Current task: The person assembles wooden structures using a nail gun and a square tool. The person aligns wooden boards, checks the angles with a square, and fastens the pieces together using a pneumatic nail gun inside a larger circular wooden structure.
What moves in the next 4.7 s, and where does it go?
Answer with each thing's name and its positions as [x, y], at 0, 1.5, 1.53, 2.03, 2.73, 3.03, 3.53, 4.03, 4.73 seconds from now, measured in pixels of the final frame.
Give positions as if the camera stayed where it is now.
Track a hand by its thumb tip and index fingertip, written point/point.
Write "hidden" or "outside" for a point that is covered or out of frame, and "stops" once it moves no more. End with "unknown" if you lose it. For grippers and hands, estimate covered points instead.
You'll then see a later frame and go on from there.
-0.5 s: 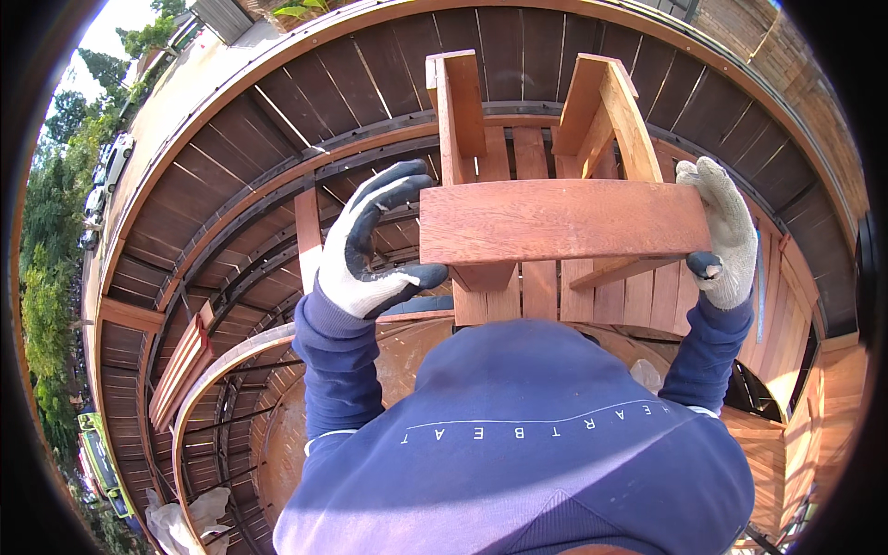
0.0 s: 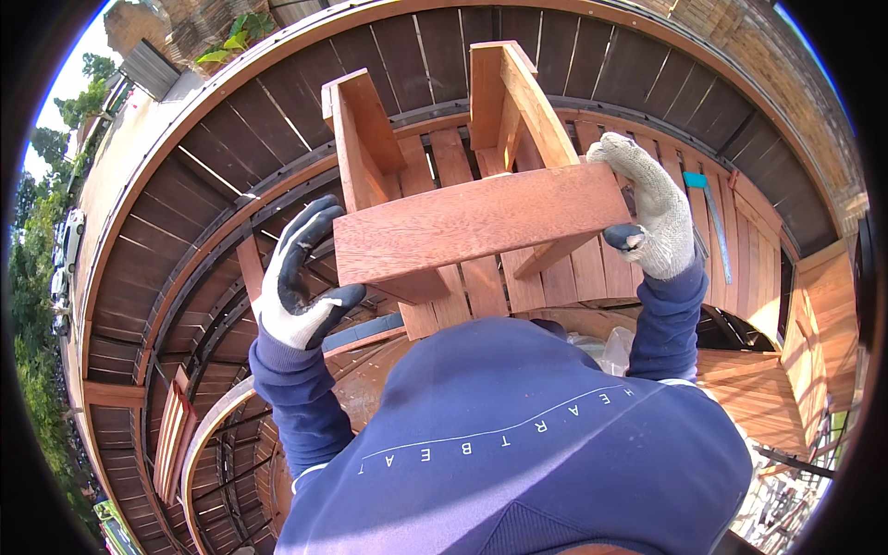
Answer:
reddish-brown wooden board: [481, 219] [471, 214] [473, 213] [491, 203] [494, 217] [518, 211] [527, 211] [517, 209] [525, 208]
left hand: [362, 288]/[335, 213] [371, 297]/[333, 201] [369, 295]/[329, 200] [404, 295]/[355, 205] [342, 301]/[288, 200] [469, 306]/[399, 156] [553, 260]/[560, 154] [540, 259]/[550, 159] [549, 257]/[552, 157]
right hand: [613, 245]/[614, 143] [616, 232]/[614, 143] [617, 231]/[615, 143] [629, 226]/[632, 139] [600, 260]/[612, 146] [566, 269]/[580, 162] [543, 265]/[559, 163] [543, 268]/[556, 168] [556, 270]/[564, 166]

